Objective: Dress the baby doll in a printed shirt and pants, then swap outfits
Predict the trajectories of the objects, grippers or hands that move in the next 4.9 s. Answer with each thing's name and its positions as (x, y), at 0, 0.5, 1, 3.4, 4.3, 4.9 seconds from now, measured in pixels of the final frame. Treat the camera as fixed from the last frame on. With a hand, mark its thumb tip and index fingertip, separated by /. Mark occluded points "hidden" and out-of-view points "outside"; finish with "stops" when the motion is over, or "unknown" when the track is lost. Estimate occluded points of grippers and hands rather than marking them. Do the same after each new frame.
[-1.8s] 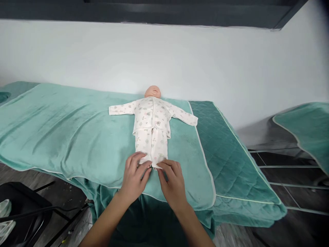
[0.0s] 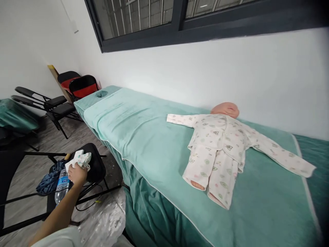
white baby outfit with teal print: (82, 161) (106, 165) (163, 176) (311, 206) stops

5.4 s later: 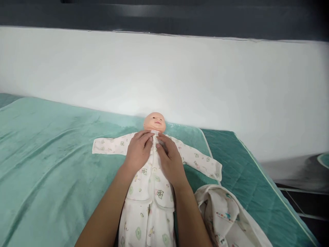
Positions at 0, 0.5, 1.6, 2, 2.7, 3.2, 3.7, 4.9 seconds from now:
left hand: (150, 138)/(156, 135) (151, 138)/(156, 133) (151, 138)/(159, 134) (150, 139)/(160, 135) (153, 146)/(158, 146) (155, 148)/(158, 147) (152, 147)/(159, 146) (153, 156)/(154, 158)
right hand: (159, 144)/(156, 138) (159, 145)/(154, 137) (160, 145)/(154, 138) (159, 145)/(153, 138) (163, 144)/(160, 151) (160, 146)/(157, 151) (154, 154)/(158, 150) (163, 148)/(166, 151)

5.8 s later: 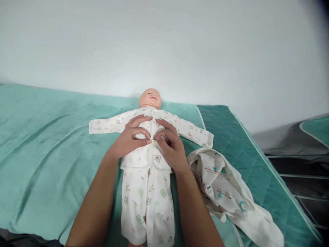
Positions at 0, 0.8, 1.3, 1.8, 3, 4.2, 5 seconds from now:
printed baby shirt: (151, 136) (152, 136) (152, 136) (174, 135) (175, 141) (176, 147) (124, 145)
left hand: (152, 140)/(150, 142) (153, 142)/(152, 139) (154, 141)/(150, 141) (103, 116)/(103, 119) (115, 117)/(120, 113) (119, 126)/(127, 114) (119, 127)/(125, 114)
right hand: (157, 137)/(156, 141) (153, 139)/(153, 142) (152, 140)/(154, 143) (186, 129)/(181, 131) (183, 118)/(178, 109) (170, 125)/(171, 119) (147, 120)/(140, 113)

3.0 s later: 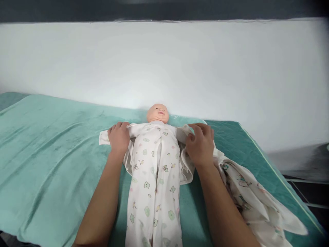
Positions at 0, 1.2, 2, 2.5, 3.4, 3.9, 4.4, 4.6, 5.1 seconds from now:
baby doll: (156, 161) (156, 161) (154, 163) (156, 162) (166, 160) (158, 163) (157, 159) stops
printed baby shirt: (184, 158) (184, 164) (129, 157) (123, 156) (130, 154) (127, 155) (124, 153) (185, 156) (189, 161)
left hand: (124, 129)/(129, 125) (127, 138)/(136, 126) (127, 138)/(134, 126) (125, 137)/(128, 121) (124, 136)/(126, 133) (126, 135)/(126, 132) (120, 136)/(122, 132) (122, 137)/(125, 128) (180, 143)/(179, 143)
right hand: (191, 135)/(187, 125) (178, 140)/(179, 134) (157, 136)/(150, 129) (131, 135)/(131, 133) (139, 129)/(141, 127) (141, 129)/(139, 127) (182, 143)/(177, 131) (190, 143)/(186, 131) (188, 139)/(187, 135)

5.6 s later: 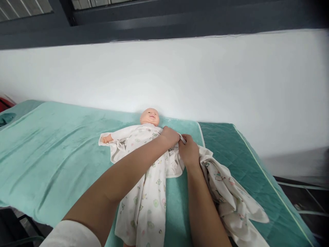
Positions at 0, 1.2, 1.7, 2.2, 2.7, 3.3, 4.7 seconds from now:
baby doll: (145, 158) (139, 158) (139, 159) (141, 158) (141, 153) stops
printed baby pants: (144, 196) (144, 196) (144, 196) (144, 196) (144, 196) (140, 180) (140, 190)
left hand: (174, 141)/(174, 141) (166, 135)/(170, 133) (166, 134)/(171, 133) (170, 136)/(174, 134) (143, 131)/(144, 127) (142, 137)/(138, 131) (140, 144)/(137, 147)
right hand: (181, 139)/(179, 136) (187, 140)/(185, 136) (188, 141)/(187, 136) (198, 144)/(195, 133) (168, 138)/(166, 132) (150, 144)/(151, 132) (146, 152)/(153, 147)

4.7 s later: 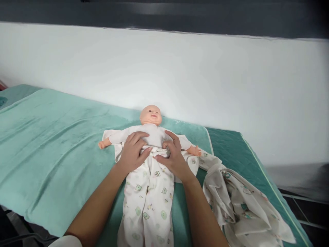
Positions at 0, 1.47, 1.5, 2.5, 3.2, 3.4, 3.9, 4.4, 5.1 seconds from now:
printed baby pants: (149, 198) (148, 199) (148, 199) (147, 204) (146, 207) (146, 207) (146, 211) (144, 212) (142, 205)
left hand: (150, 147)/(146, 150) (138, 143)/(132, 155) (138, 143)/(131, 155) (130, 149)/(125, 161) (128, 159)/(124, 170) (128, 172)/(121, 184) (136, 173)/(132, 173) (135, 167)/(132, 169) (132, 172)/(128, 181)
right hand: (156, 155)/(164, 151) (163, 152)/(169, 159) (163, 152)/(170, 159) (159, 177)/(170, 174) (159, 167)/(169, 177) (162, 168)/(169, 176) (165, 182)/(169, 188) (148, 207)/(156, 192) (152, 180)/(159, 179)

